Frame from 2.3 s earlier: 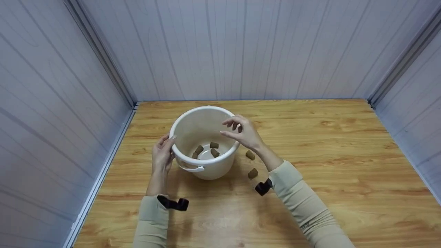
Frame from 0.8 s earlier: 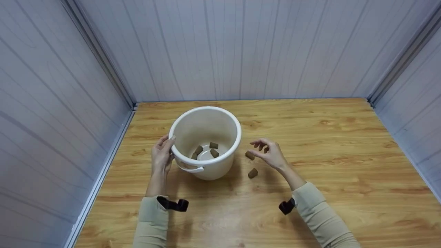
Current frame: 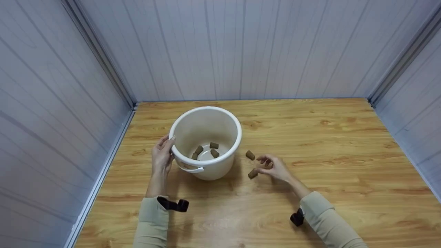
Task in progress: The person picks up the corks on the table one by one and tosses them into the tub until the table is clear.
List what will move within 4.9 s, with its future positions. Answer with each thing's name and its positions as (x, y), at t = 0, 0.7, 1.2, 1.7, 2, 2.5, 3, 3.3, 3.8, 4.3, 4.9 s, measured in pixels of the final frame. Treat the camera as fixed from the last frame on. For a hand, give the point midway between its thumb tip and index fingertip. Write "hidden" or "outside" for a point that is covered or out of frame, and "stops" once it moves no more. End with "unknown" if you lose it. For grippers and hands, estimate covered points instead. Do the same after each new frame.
brown cork: (253, 174) (253, 174) (253, 174) (253, 175) (253, 173) (254, 167) (251, 164) (249, 162) (246, 157) (235, 145) (223, 134)
right hand: (255, 164) (253, 168) (252, 172) (253, 171) (253, 170) (255, 166) (252, 163) (250, 160) (247, 155) (237, 144) (224, 134)

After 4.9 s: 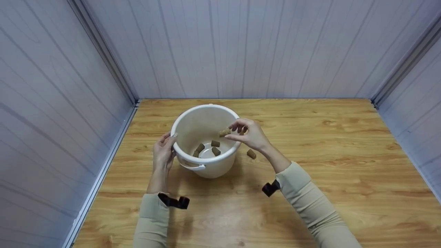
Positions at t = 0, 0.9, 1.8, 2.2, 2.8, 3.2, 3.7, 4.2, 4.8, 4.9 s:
right hand: (226, 132) (219, 125) (240, 119) (252, 124) (253, 139) (252, 146) (251, 149) (250, 153) stops

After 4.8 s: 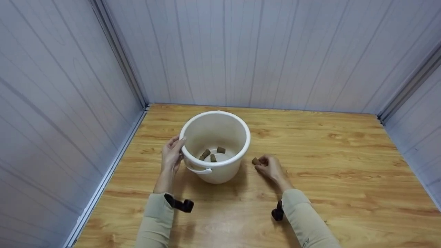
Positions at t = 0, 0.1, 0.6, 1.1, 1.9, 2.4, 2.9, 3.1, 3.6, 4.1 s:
brown cork: (256, 162) (256, 162) (257, 161) (258, 155) (261, 144) (258, 139) (253, 134) (250, 133) (237, 130) (228, 129)
right hand: (255, 163) (255, 163) (256, 161) (257, 156) (259, 145) (257, 139) (252, 134) (249, 133) (236, 130) (226, 129)

